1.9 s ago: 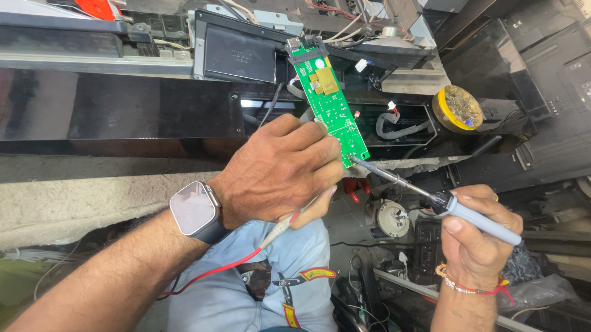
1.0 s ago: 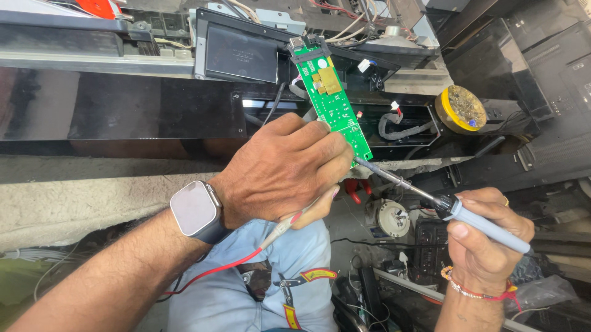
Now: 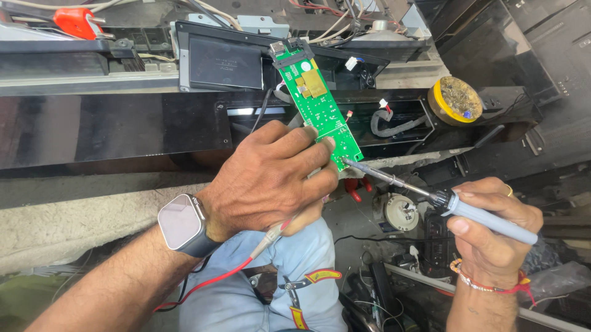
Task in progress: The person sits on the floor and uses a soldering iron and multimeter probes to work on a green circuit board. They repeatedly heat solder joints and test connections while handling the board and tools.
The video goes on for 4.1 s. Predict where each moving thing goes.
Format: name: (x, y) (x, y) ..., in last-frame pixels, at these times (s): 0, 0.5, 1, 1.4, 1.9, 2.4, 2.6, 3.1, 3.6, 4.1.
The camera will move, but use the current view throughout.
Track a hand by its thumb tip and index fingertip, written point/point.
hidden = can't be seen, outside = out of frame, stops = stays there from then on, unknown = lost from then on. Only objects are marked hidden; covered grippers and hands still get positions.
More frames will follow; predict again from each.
right hand: (455, 223)/(466, 201) (460, 223)/(466, 200) (460, 223)/(468, 201) (463, 229)/(471, 206) (461, 233)/(469, 211) (461, 232)/(470, 210) (464, 231)/(471, 208) (477, 236)/(473, 206) (488, 230)/(478, 197) (477, 223)/(476, 198)

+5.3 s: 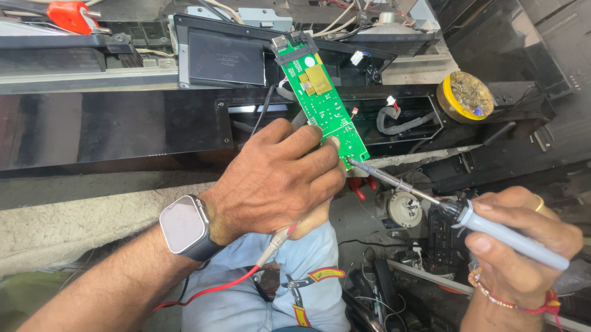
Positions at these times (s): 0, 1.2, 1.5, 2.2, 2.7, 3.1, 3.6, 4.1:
soldering iron with light blue handle: (456, 210) (458, 205) (458, 202) (461, 208) (462, 213) (462, 211) (463, 208) (467, 206)
right hand: (476, 238)/(482, 209) (495, 235)/(486, 203) (496, 233)/(487, 201) (494, 239)/(489, 208) (490, 245)/(488, 215) (491, 242)/(488, 210) (491, 239)/(489, 207) (495, 234)/(495, 207)

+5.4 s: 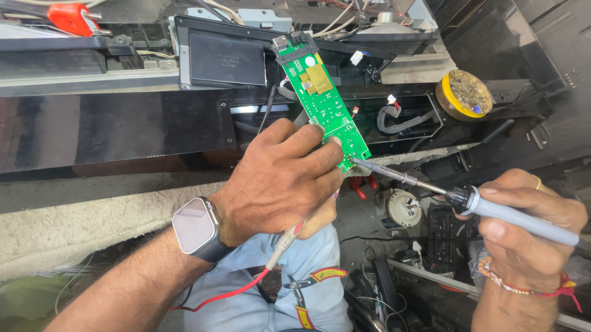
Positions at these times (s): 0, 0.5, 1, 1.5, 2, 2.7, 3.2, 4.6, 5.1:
soldering iron with light blue handle: (464, 198) (467, 199) (466, 198) (468, 192) (468, 201) (466, 199) (467, 198) (475, 209) (473, 208)
right hand: (491, 224)/(489, 195) (495, 227)/(494, 196) (498, 226)/(493, 195) (514, 222)/(496, 189) (512, 232)/(497, 198) (505, 229)/(494, 196) (501, 227)/(494, 197) (508, 238)/(498, 203) (508, 238)/(499, 203)

